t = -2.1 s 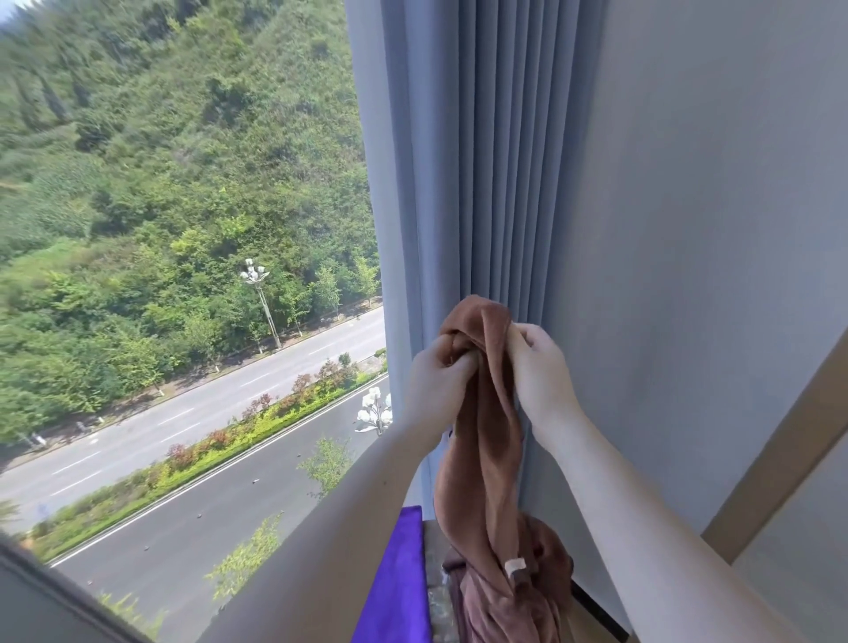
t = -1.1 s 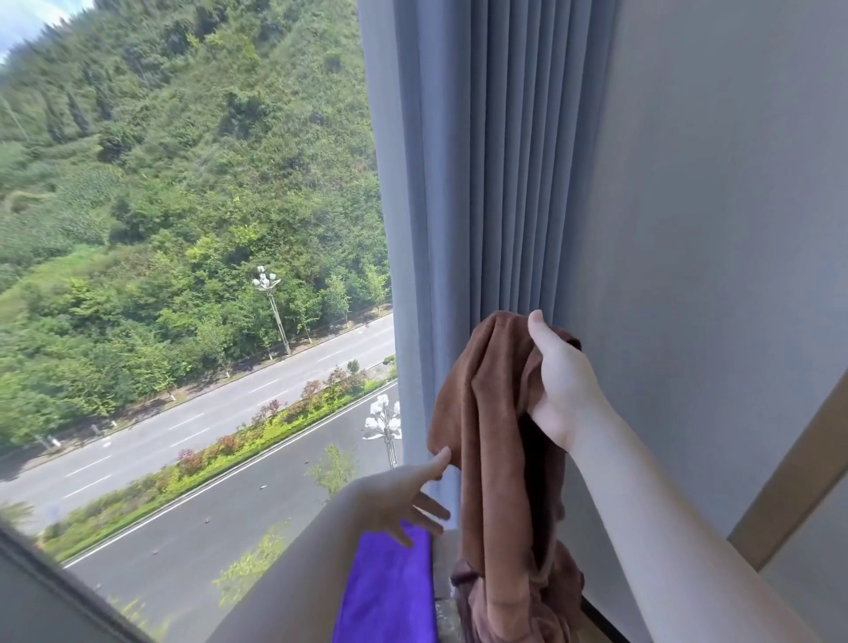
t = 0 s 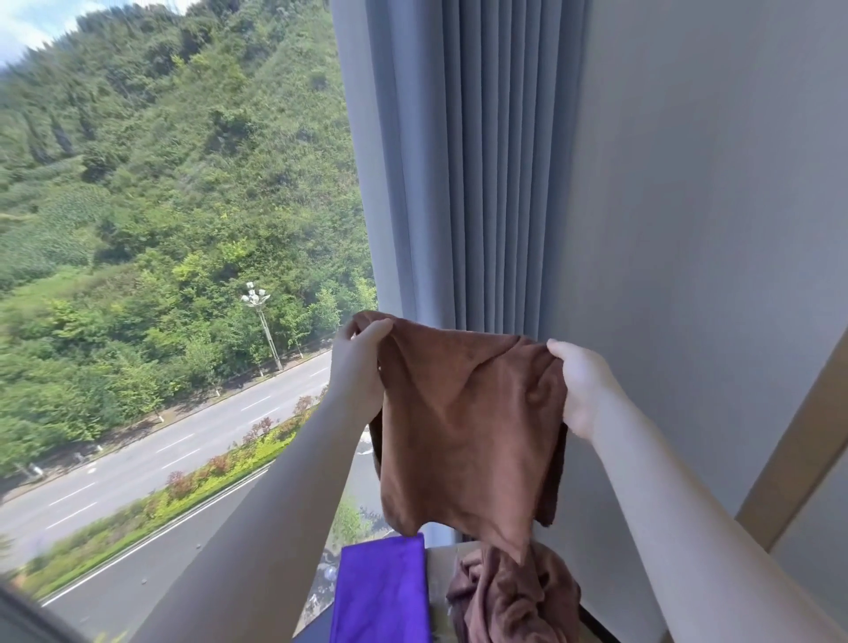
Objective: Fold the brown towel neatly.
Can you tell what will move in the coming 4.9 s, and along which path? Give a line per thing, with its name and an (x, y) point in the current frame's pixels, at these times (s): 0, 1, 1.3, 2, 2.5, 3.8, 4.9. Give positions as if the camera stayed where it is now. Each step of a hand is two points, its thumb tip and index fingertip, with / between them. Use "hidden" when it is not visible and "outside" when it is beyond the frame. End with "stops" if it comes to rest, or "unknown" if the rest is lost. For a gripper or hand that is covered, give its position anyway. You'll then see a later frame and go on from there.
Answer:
brown towel: (466, 431) (470, 428) (467, 415) (467, 419) (470, 404) (479, 448) (473, 457)
left hand: (393, 327)/(393, 323) (341, 333)/(351, 329) (332, 337)/(338, 329) (334, 340)/(338, 339) (337, 332)/(341, 336) (422, 361)/(433, 342) (474, 363)/(484, 366)
right hand: (545, 346)/(526, 354) (580, 321)/(581, 330) (572, 311)/(589, 322) (575, 328)/(573, 317) (590, 324)/(584, 320) (538, 377)/(510, 362) (479, 400)/(471, 392)

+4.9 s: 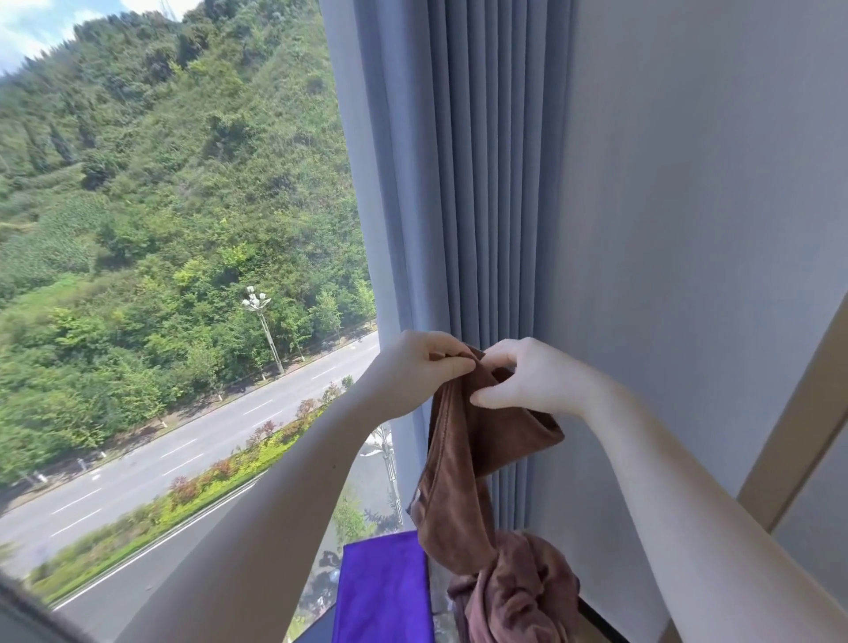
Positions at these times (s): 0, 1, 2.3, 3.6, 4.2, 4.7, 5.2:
brown towel: (466, 451) (443, 434) (425, 450) (464, 433) (489, 432) (509, 449) (437, 420)
left hand: (466, 359)/(476, 362) (418, 339)/(426, 345) (392, 349)/(394, 358) (388, 341)/(390, 341) (420, 331)/(425, 322) (489, 342)/(473, 348) (482, 318)/(472, 333)
right hand: (471, 395)/(464, 388) (492, 428)/(509, 423) (465, 416)/(478, 409) (508, 327)/(502, 337) (526, 309)/(514, 324) (493, 314)/(477, 333) (482, 354)/(467, 347)

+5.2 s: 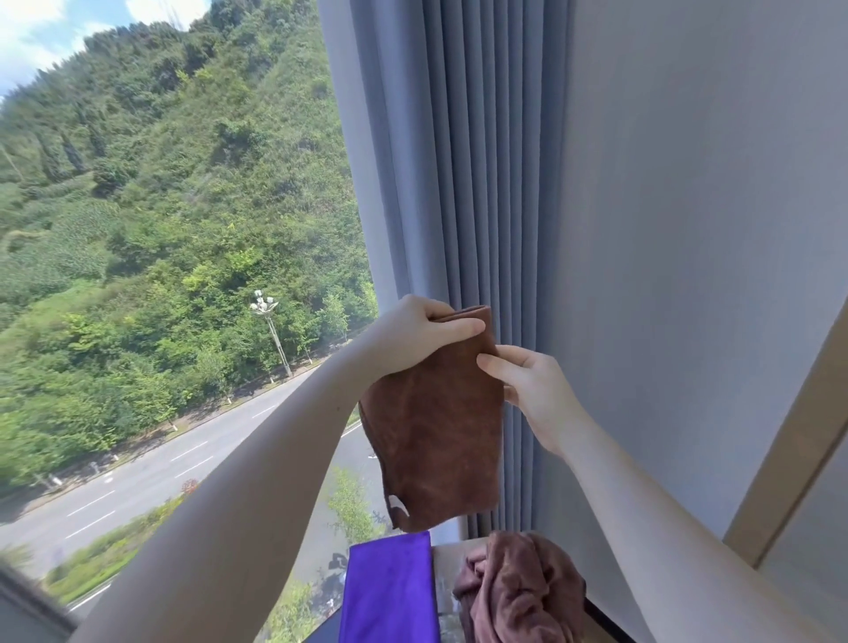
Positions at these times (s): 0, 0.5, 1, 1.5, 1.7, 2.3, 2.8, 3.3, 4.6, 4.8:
brown towel: (437, 422) (434, 437) (427, 413) (411, 415) (404, 406) (388, 407) (427, 430) (372, 476) outside outside
left hand: (480, 319)/(470, 335) (471, 313)/(471, 322) (460, 290)/(456, 304) (439, 283)/(436, 296) (435, 280)/(432, 291) (444, 276)/(437, 288) (359, 386)/(338, 384) (328, 393)/(326, 395) (292, 638)/outside (297, 622)/(302, 627)
right hand: (481, 355)/(466, 349) (464, 373)/(458, 365) (469, 464)/(460, 447) (478, 529)/(471, 519) (474, 519)/(467, 509) (422, 322)/(412, 312) (432, 342)/(428, 340) (419, 380)/(414, 371) (410, 630)/(406, 626) (405, 613)/(404, 612)

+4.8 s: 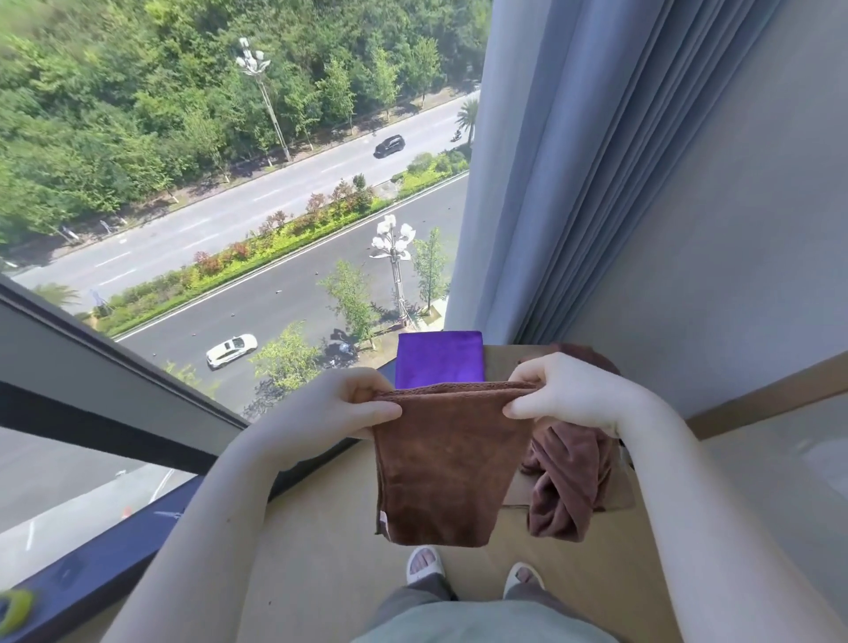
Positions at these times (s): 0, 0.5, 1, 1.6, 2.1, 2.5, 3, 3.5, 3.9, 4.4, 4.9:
brown towel: (445, 457) (438, 389) (448, 365) (444, 382) (472, 378) stops
brown towel: (570, 471) (570, 471) (570, 471) (570, 471) (570, 471) (563, 441) (572, 438) (576, 416) (607, 340) (651, 233) (680, 178)
left hand: (393, 405)/(398, 409) (407, 329)/(408, 333) (402, 316)/(408, 317) (395, 332)/(408, 332) (473, 330)/(485, 328) (544, 394)/(535, 398) (560, 408)/(553, 404) (578, 340)/(580, 308) (615, 202)/(677, 167) outside outside
right hand: (508, 412)/(509, 411) (491, 334)/(495, 327) (475, 320)/(479, 319) (471, 336)/(478, 336) (537, 324)/(533, 324) (589, 371)/(601, 370) (592, 387)/(595, 392) (583, 334)/(582, 335) (612, 262)/(597, 275) (596, 322)/(591, 337) (698, 184)/(654, 187)

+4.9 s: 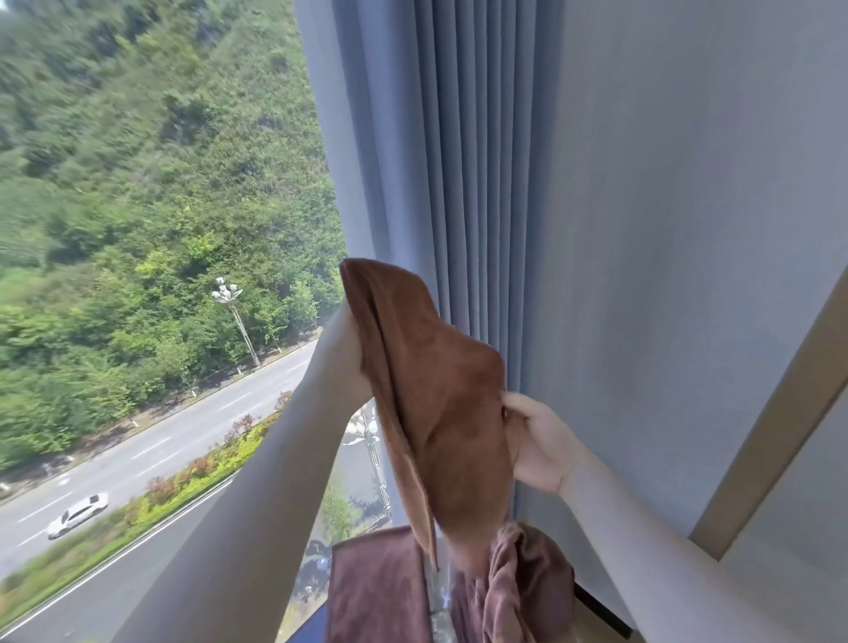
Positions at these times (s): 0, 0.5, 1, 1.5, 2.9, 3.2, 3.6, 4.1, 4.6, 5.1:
brown towel: (440, 411) (440, 397) (413, 395) (408, 397) (441, 414) (449, 427) (446, 416) (445, 445) (460, 454) (451, 455)
left hand: (376, 279)/(405, 294) (334, 331)/(338, 317) (270, 280)/(296, 289) (262, 305)/(257, 291) (309, 311)/(317, 304) (326, 302)/(329, 304) (306, 355)/(326, 339) (374, 354)/(388, 339) (471, 360)/(467, 353) (451, 343)/(453, 343)
right hand: (483, 396)/(459, 401) (539, 322)/(528, 318) (549, 291)/(537, 299) (539, 279)/(533, 291) (573, 296)/(580, 288) (575, 313)/(572, 317) (579, 316)/(573, 315) (513, 344)/(491, 348) (443, 348)/(454, 346) (437, 374)/(453, 380)

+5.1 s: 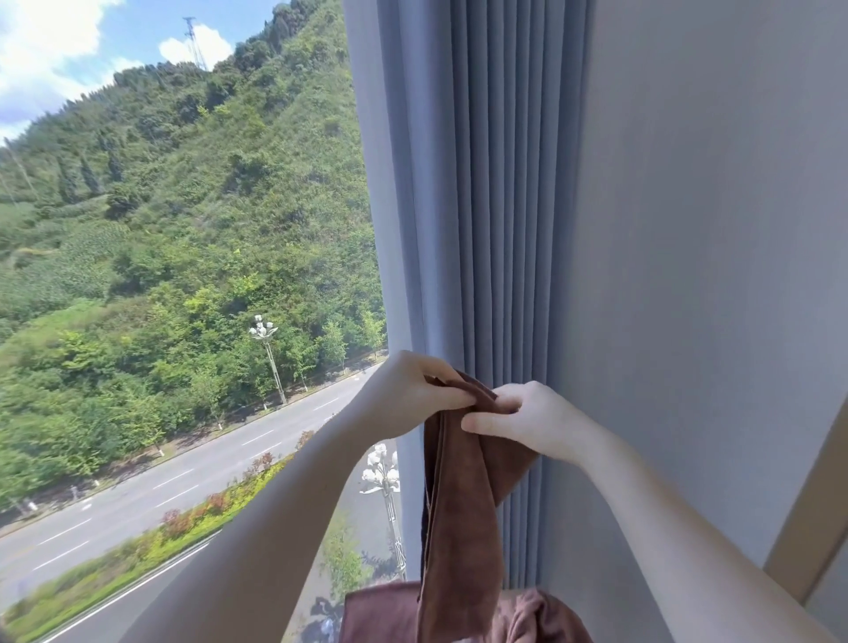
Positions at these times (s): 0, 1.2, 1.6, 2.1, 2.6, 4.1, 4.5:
brown towel: (466, 497) (442, 478) (479, 437) (445, 445) (464, 445) (448, 421) (430, 412)
left hand: (472, 394)/(475, 394) (396, 393)/(394, 394) (402, 352)/(396, 347) (403, 341)/(395, 340) (380, 354)/(394, 334) (480, 256)/(475, 269) (446, 242)/(446, 253)
right hand: (458, 421)/(473, 428) (482, 424)/(509, 432) (505, 336)/(520, 297) (503, 347)/(495, 351) (501, 325)/(482, 341) (495, 491)/(484, 477) (505, 538)/(500, 535)

